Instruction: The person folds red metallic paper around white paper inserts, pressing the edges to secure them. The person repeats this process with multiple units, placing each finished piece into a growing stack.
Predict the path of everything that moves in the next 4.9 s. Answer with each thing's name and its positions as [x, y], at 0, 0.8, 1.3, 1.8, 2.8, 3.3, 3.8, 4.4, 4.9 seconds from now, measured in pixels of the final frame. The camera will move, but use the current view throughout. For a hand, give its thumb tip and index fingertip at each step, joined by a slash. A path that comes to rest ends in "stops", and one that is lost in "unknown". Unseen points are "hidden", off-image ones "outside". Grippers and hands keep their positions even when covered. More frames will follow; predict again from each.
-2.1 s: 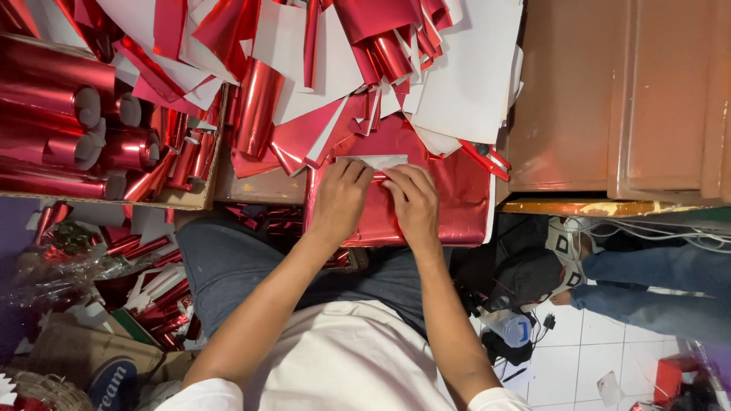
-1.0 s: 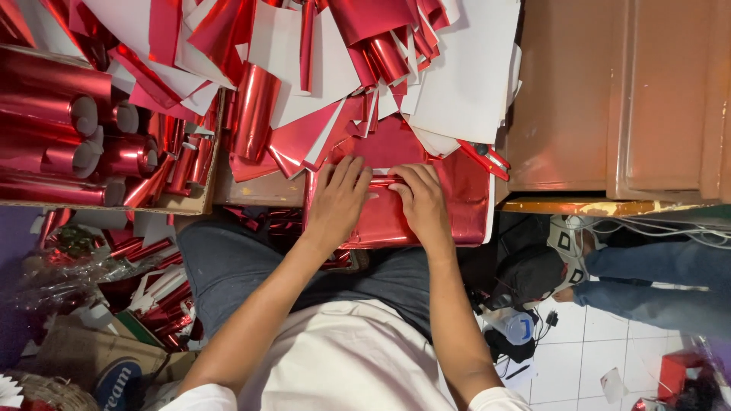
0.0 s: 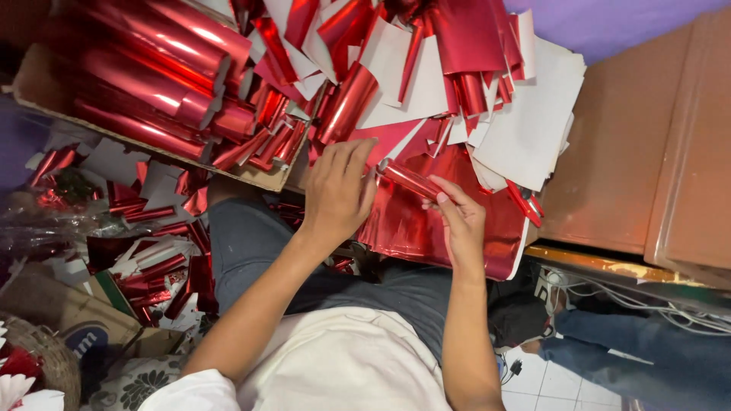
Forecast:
curled red foil sheet: [347, 105] [347, 105] [347, 105] [347, 105] [435, 170] [463, 204] [439, 219] [433, 201] [424, 202]
left hand: [369, 171]/[375, 140] [283, 129]/[279, 112] [358, 141]/[364, 125] [430, 198]/[442, 178] [437, 176]/[430, 152] [453, 211]/[465, 189] [450, 218]/[419, 192] [419, 194]/[401, 187] [415, 195]/[408, 170]
right hand: [440, 194]/[434, 177] [310, 112]/[298, 79] [443, 180]/[441, 165] [447, 180]/[443, 164] [475, 189]/[468, 171] [468, 205]/[512, 195] [442, 215]/[446, 206] [466, 195]/[469, 185] [453, 193]/[459, 183]

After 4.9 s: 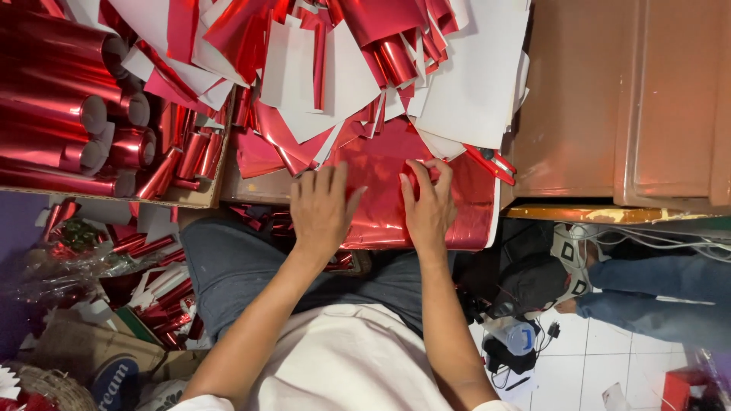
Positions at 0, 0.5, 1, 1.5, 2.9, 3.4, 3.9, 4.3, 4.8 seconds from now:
white-backed red foil sheet: [343, 82] [343, 82] [329, 91] [382, 191] [374, 212] hidden hidden hidden hidden
white-backed red foil sheet: hidden hidden hidden [319, 117] [319, 117] [316, 89] [422, 188] [375, 186] [375, 167]
left hand: [361, 188]/[344, 164] [366, 210]/[378, 185] [373, 216]/[388, 196] [374, 218]/[384, 203] [375, 209]/[379, 192] [370, 204]/[376, 188] [363, 207]/[372, 183] [356, 218]/[360, 178] [381, 200]/[394, 181]
right hand: [403, 177]/[408, 164] [400, 185]/[382, 166] [369, 105]/[356, 96] [420, 173]/[409, 165] [329, 128]/[337, 95] [329, 115]/[353, 57] [456, 154]/[454, 141] [373, 159]/[374, 144] [373, 155]/[376, 143]

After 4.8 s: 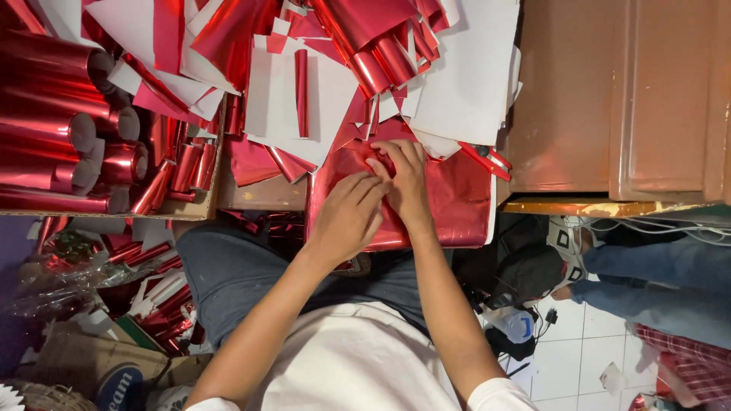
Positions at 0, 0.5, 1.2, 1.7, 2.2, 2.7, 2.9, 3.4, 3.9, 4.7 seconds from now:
white-backed foil sheet with curled edge: [278, 91] [278, 91] [315, 173] [374, 196] [380, 189] [388, 191] [388, 195] [394, 203] [365, 202] hidden
white-backed red foil sheet: [321, 108] [321, 108] [321, 108] [321, 108] [321, 108] [321, 108] [321, 108] [321, 108] [321, 108] [362, 140]
left hand: [379, 205]/[391, 185] [372, 207]/[377, 184] [368, 205]/[366, 195] [363, 219]/[369, 197] [335, 201]/[348, 182] [376, 205]/[382, 191] [371, 206]/[380, 188] [384, 215]/[385, 190] [372, 208]/[374, 196] [372, 215]/[377, 194]
right hand: [369, 160]/[371, 147] [384, 148]/[382, 134] [293, 179]/[293, 168] [410, 173]/[407, 169] [403, 178]/[411, 164] [403, 180]/[411, 162] [409, 198]/[420, 164] [409, 195]/[407, 173] [358, 166]/[354, 143] [372, 169]/[382, 144]

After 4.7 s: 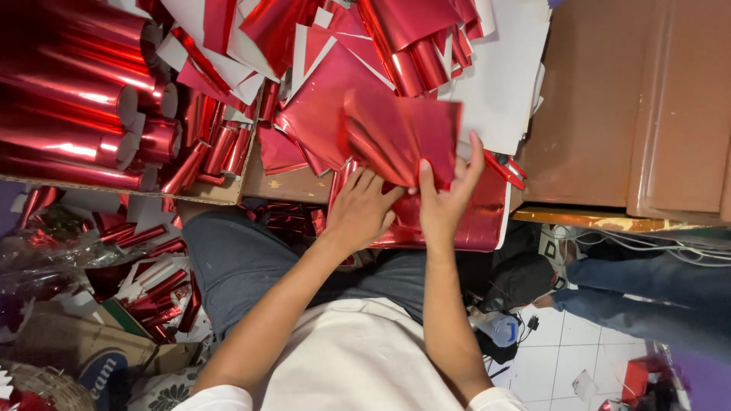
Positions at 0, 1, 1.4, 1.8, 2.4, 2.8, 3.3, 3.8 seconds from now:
white-backed red foil sheet: [402, 137] [398, 189] [402, 191] [389, 206] hidden hidden hidden hidden
white-backed red foil sheet: [320, 105] [320, 105] [320, 105] [320, 105] [320, 105] [320, 146] [424, 97] [413, 182]
left hand: [394, 211]/[400, 191] [386, 187]/[401, 163] [392, 208]/[406, 190] [392, 211]/[400, 195] [393, 211]/[399, 192] [393, 212]/[396, 197] [392, 208]/[403, 193] [390, 203]/[393, 174]
right hand: [406, 166]/[419, 143] [411, 207]/[411, 182] [414, 206]/[414, 181] [361, 138]/[378, 95] [369, 107]/[376, 91] [348, 131]/[356, 108] [457, 112]/[462, 98] [452, 197]/[443, 178]

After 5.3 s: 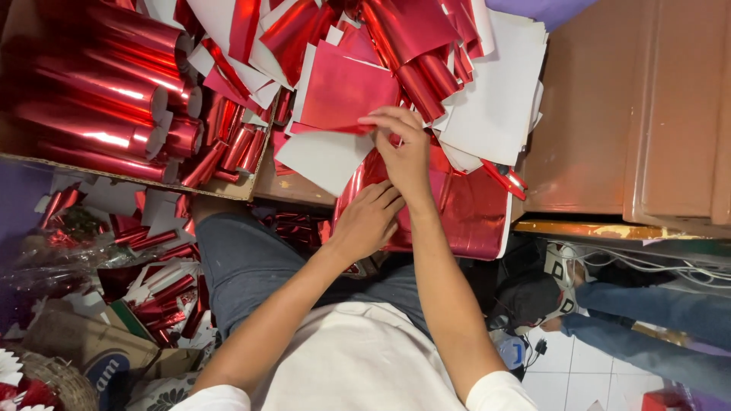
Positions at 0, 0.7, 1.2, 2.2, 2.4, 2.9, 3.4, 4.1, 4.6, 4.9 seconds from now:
white-backed red foil sheet: [329, 154] [408, 189] [408, 198] [400, 207] hidden hidden hidden hidden hidden hidden
white-backed red foil sheet: [348, 89] [348, 89] [348, 89] [367, 112] [404, 159] [402, 186] [404, 198] [403, 207] hidden hidden
white-backed red foil sheet: hidden hidden hidden [356, 88] [356, 88] [356, 88] [356, 88] [370, 110] [362, 96] [416, 179]
left hand: [396, 218]/[405, 202] [380, 211]/[393, 187] [401, 202]/[410, 189] [396, 211]/[403, 195] [395, 213]/[397, 200] [354, 188]/[373, 182] [385, 211]/[398, 194] [386, 210]/[396, 196] [386, 209]/[392, 197] [384, 215]/[384, 188]
right hand: [369, 131]/[360, 120] [451, 213]/[436, 200] [429, 212]/[432, 196] [396, 151]/[389, 136] [421, 206]/[414, 191] [417, 217]/[412, 198] [422, 183]/[417, 162] [405, 143]/[391, 138] [386, 135]/[379, 130] [450, 170]/[444, 161]

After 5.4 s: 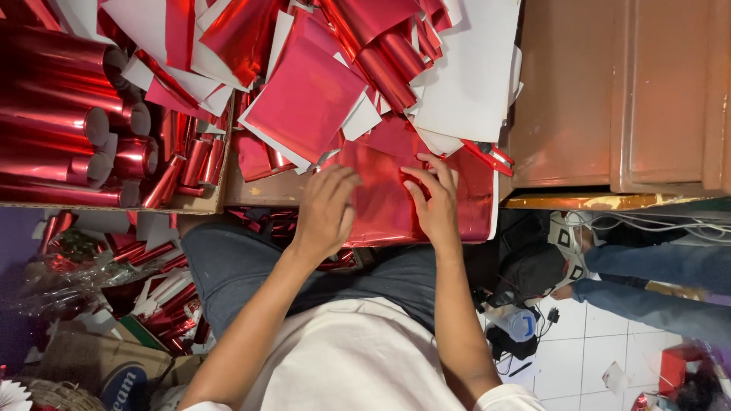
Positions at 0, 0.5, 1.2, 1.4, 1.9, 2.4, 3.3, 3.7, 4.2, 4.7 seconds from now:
white-backed red foil sheet: [379, 188] [387, 201] [376, 200] [398, 192] [385, 190] hidden hidden hidden hidden hidden
white-backed red foil sheet: [305, 100] [305, 100] [305, 100] [305, 100] [289, 94] [297, 119] [377, 193] [387, 200] [396, 202] [405, 199]
left hand: [347, 200]/[362, 182] [363, 219]/[372, 197] [364, 209]/[373, 196] [364, 214]/[369, 202] [362, 209]/[368, 200] [361, 211]/[371, 198] [340, 203]/[355, 195] [374, 216]/[380, 200] [377, 195]/[339, 136] [388, 198]/[373, 160]
right hand: [406, 181]/[402, 167] [397, 195]/[417, 155] [370, 161]/[369, 130] [310, 174]/[296, 134] [317, 146]/[313, 143] [353, 122]/[349, 132] [391, 200]/[390, 175] [406, 190]/[423, 158] [424, 206]/[447, 186] [429, 200]/[455, 174]

